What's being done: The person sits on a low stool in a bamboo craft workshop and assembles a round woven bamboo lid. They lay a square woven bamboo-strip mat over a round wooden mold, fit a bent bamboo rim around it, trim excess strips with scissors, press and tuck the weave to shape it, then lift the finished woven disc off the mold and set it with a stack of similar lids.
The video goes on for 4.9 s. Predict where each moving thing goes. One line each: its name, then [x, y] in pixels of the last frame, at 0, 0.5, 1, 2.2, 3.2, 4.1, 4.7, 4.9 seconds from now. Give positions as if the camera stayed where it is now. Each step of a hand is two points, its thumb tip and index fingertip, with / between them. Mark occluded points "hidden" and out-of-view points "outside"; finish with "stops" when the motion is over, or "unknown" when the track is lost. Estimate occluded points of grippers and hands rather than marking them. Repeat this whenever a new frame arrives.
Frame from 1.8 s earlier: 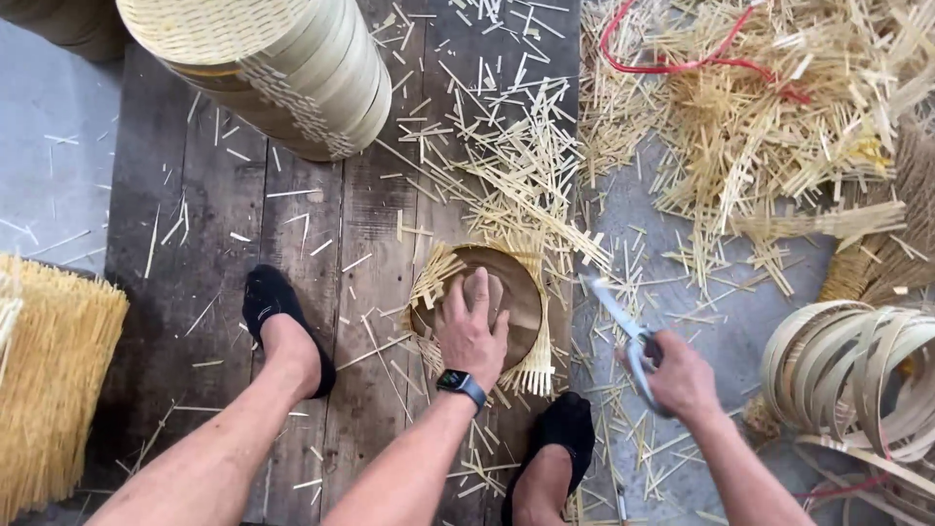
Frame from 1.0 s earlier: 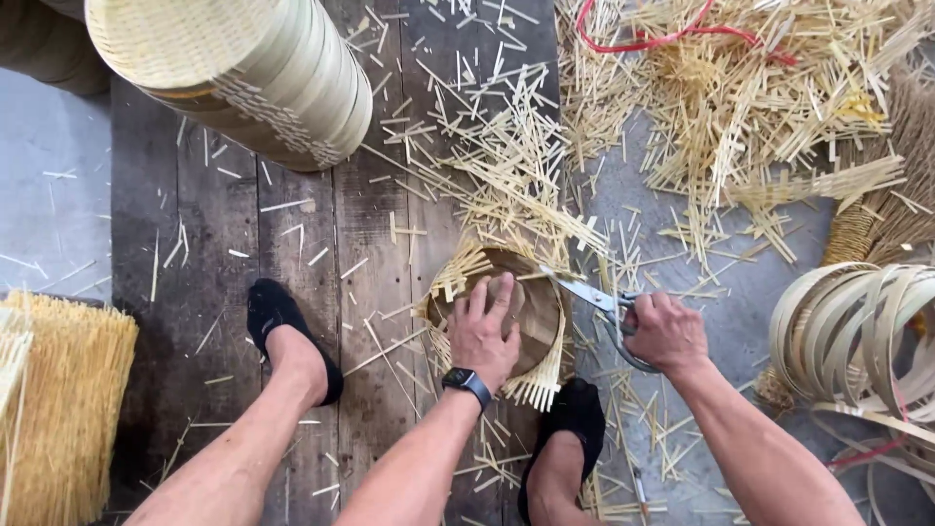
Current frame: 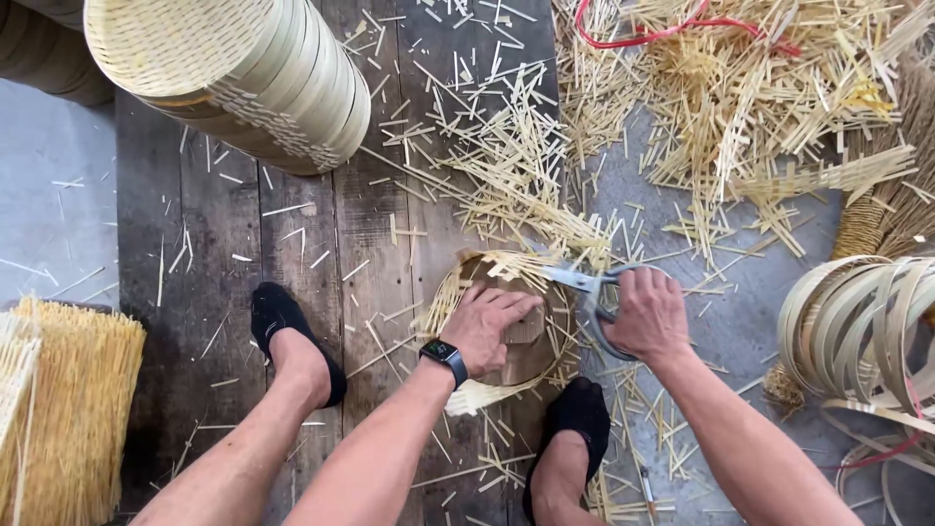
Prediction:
blue-gray scissors: [593, 286] [580, 273] [587, 283] [580, 287] [602, 300] [596, 283] [646, 242] [673, 264]
round wooden mold: [504, 319] [501, 312] [499, 315] [504, 316] [486, 301] [490, 304] stops
round woven bamboo lid: [500, 321] [500, 313] [498, 316] [504, 316] [486, 303] [490, 306] stops
left hand: [497, 343]/[536, 294] [535, 346]/[533, 313] [509, 370]/[528, 341] [500, 349]/[511, 278] [533, 335]/[526, 277] [507, 351]/[512, 343] [517, 342]/[532, 323] [525, 324]/[481, 265]
right hand: [604, 302]/[629, 285] [599, 295]/[625, 276] [619, 298]/[631, 285] [609, 300]/[624, 282] [614, 321]/[637, 303] [620, 305]/[622, 283] [655, 269]/[671, 280] [652, 282]/[676, 288]

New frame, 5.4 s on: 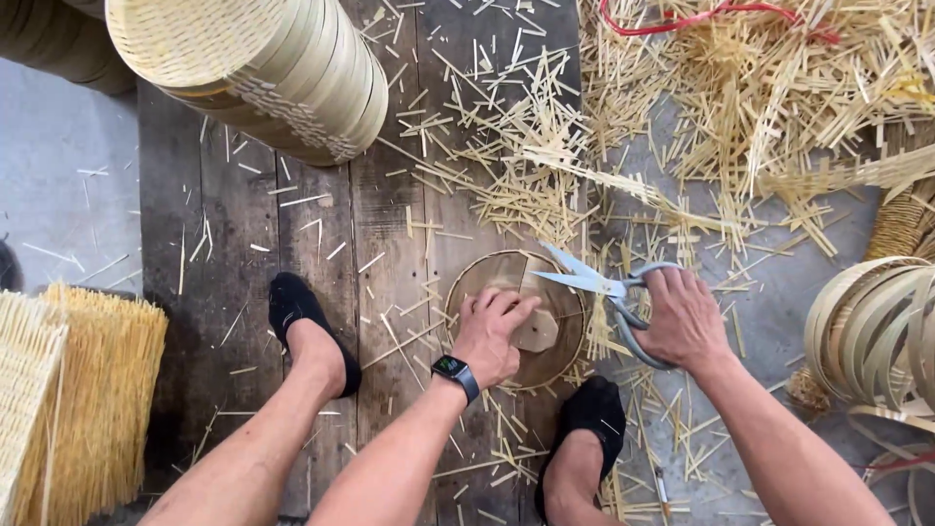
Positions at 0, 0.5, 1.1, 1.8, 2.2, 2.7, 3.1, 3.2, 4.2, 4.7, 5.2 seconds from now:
blue-gray scissors: [614, 289] [608, 293] [668, 274] [690, 266] stops
round wooden mold: [516, 317] [517, 315] [514, 318] [513, 335] [517, 328] [520, 326] [526, 310] [520, 307] [525, 318] [546, 289] [601, 324]
round woven bamboo lid: [516, 319] [517, 317] [515, 320] [516, 332] [519, 323] [520, 328] [525, 314] [520, 311] [510, 315] [526, 281] [502, 290]
left hand: [505, 347]/[536, 302] [510, 348]/[534, 300] [513, 350]/[536, 298] [549, 271]/[541, 268] [555, 265]/[554, 267] [464, 306]/[459, 305] [465, 314]/[471, 309] [470, 334]/[470, 327] [477, 328]/[478, 302] [500, 308]/[487, 291] [441, 282]/[468, 281]
right hand: [623, 317]/[649, 281] [618, 321]/[650, 292] [664, 294]/[689, 298] [601, 313]/[604, 304] [585, 316]/[589, 320] [585, 334]/[591, 336] [589, 342]/[583, 332] [578, 343]/[570, 339] [520, 345]/[562, 301] [535, 316]/[563, 302] [642, 330]/[617, 301]

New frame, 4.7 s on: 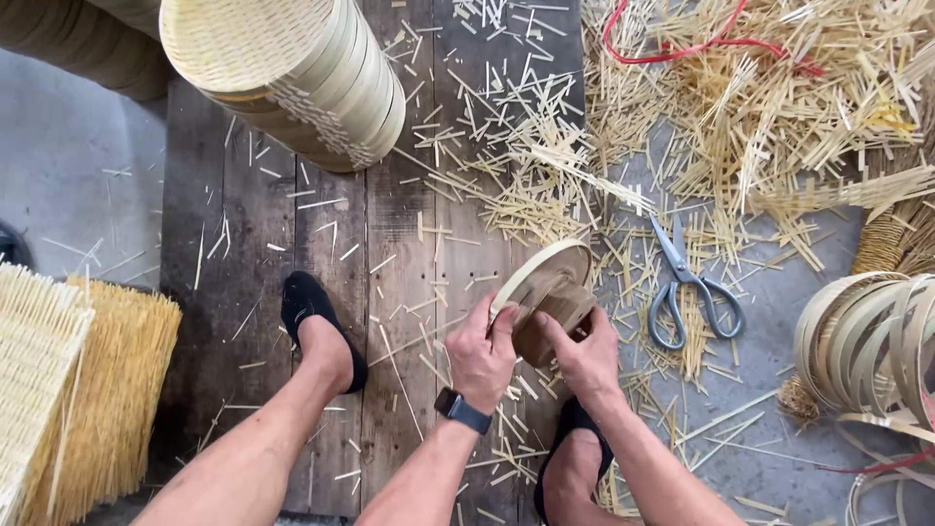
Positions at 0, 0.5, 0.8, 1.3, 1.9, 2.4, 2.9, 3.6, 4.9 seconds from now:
round wooden mold: [552, 307] [605, 343] [669, 335] [664, 337] [652, 349] [630, 353] [556, 311] [560, 285] hidden
round woven bamboo lid: [535, 294] [510, 305] [494, 290] [527, 264] [244, 13] [259, 14] [316, 6] stops
square woven bamboo mat: [32, 373] [32, 373] [32, 373] [32, 373] [32, 373] [32, 373] [32, 373] outside [519, 299]
left hand: [511, 311]/[499, 296] [455, 288]/[479, 292] [428, 316]/[444, 308] [458, 314]/[481, 300] [268, 85]/[277, 69] [307, 98]/[297, 68] [459, 301]/[449, 277] [120, 404]/[107, 374] [452, 301]/[448, 289]
right hand: [543, 323]/[569, 313] [645, 342]/[621, 316] [712, 347]/[681, 320] [696, 347]/[673, 320] [679, 355]/[665, 334] [664, 358]/[645, 339] [603, 327]/[588, 321] [622, 324]/[615, 325] [620, 315]/[636, 297]

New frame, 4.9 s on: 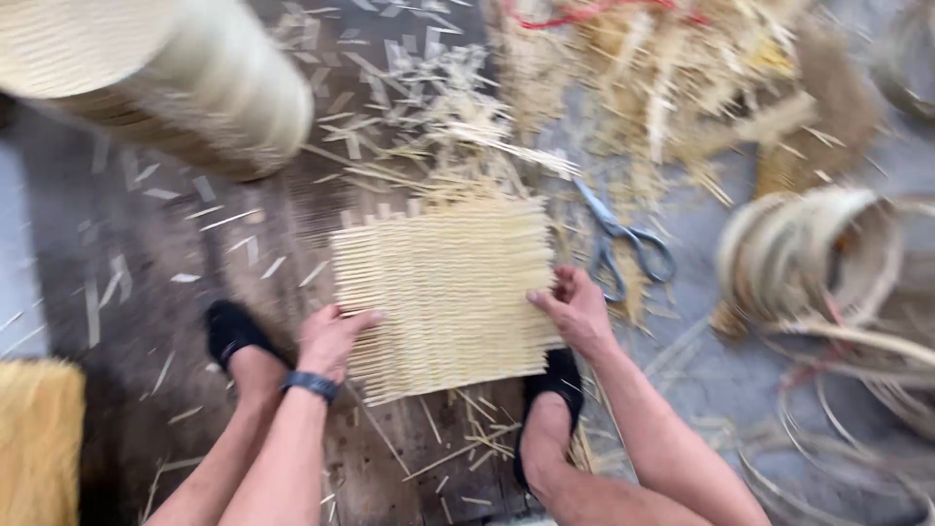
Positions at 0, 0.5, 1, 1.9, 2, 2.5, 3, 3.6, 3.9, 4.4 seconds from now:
square woven bamboo mat: [446, 300] [477, 289] [460, 303] stops
bent bamboo rim hoop: hidden hidden [878, 291] [606, 359] [612, 396] [583, 421] [421, 294] [450, 256] [473, 341] [455, 315]
thin red plastic string: hidden [826, 397] [826, 397] [582, 438] [576, 435] [585, 436] [611, 393] [687, 272] [737, 192] [737, 192]
left hand: [377, 315]/[372, 303] [405, 298]/[364, 280] [343, 270]/[285, 264] [485, 292]/[513, 301] [494, 303]/[525, 318] [504, 244]/[533, 326] [282, 251]/[352, 270] [325, 295]/[359, 309] [383, 273]/[400, 294] [364, 269]/[374, 278]
right hand: [543, 294]/[554, 274] [848, 317]/[886, 296] [853, 338]/[859, 326] [598, 289]/[605, 233] [567, 311]/[570, 277] [556, 320]/[556, 286] [686, 382]/[682, 379] [574, 224]/[535, 233] [542, 252]/[532, 289] [536, 278]/[531, 275]

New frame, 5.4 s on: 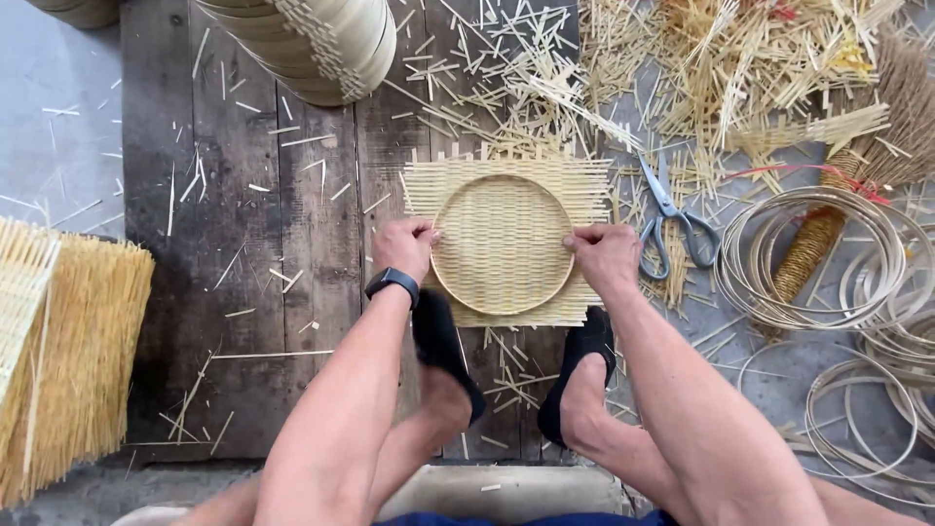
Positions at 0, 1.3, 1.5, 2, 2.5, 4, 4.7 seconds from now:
blue-gray scissors: [669, 210] [669, 210] [669, 210] [669, 210] [669, 210] [652, 214] [598, 231]
round wooden mold: hidden hidden hidden hidden hidden [512, 206] [512, 238]
square woven bamboo mat: [504, 241] [517, 190] [512, 191] [513, 204] [515, 217] [548, 176] [538, 222]
bent bamboo rim hoop: [503, 244] [522, 237] [515, 242] [511, 261] [511, 257] [512, 209] [512, 241]
left hand: [436, 230]/[430, 227] [506, 175]/[505, 167] [499, 175]/[502, 169] [495, 188]/[500, 180] [506, 176]/[491, 200] [520, 236]/[513, 179] [525, 266]/[523, 212]
right hand: [567, 238]/[578, 228] [468, 311]/[467, 246] [468, 309]/[465, 246] [490, 298]/[479, 260] [535, 185]/[531, 202] [648, 269]/[675, 244] [609, 261]/[630, 244]

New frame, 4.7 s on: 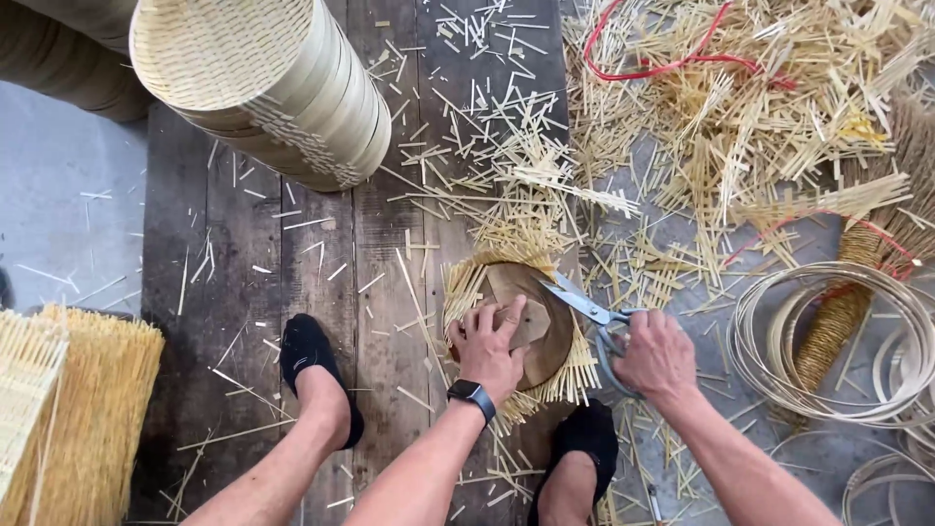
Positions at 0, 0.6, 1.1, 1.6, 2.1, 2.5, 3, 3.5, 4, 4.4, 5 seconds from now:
blue-gray scissors: [602, 317] [616, 310] [598, 301] [602, 299] [614, 307] [611, 314] [606, 306] [612, 317] [591, 298] [597, 299] [596, 308]
left hand: [525, 351]/[521, 298] [501, 359]/[539, 318] [542, 378]/[543, 336] [550, 361]/[515, 293] [531, 356]/[529, 290] [514, 361]/[541, 305] [516, 362]/[527, 299] [500, 358]/[544, 318] [542, 357]/[539, 327] [541, 349]/[538, 307] [516, 347]/[506, 279]
right hand: [618, 344]/[641, 327] [628, 324]/[652, 317] [613, 320]/[640, 304] [624, 325]/[640, 303] [635, 322]/[647, 312] [637, 323]/[648, 311] [628, 322]/[640, 314] [620, 314]/[638, 306] [596, 310]/[622, 287] [603, 322]/[629, 298] [621, 328]/[633, 307]

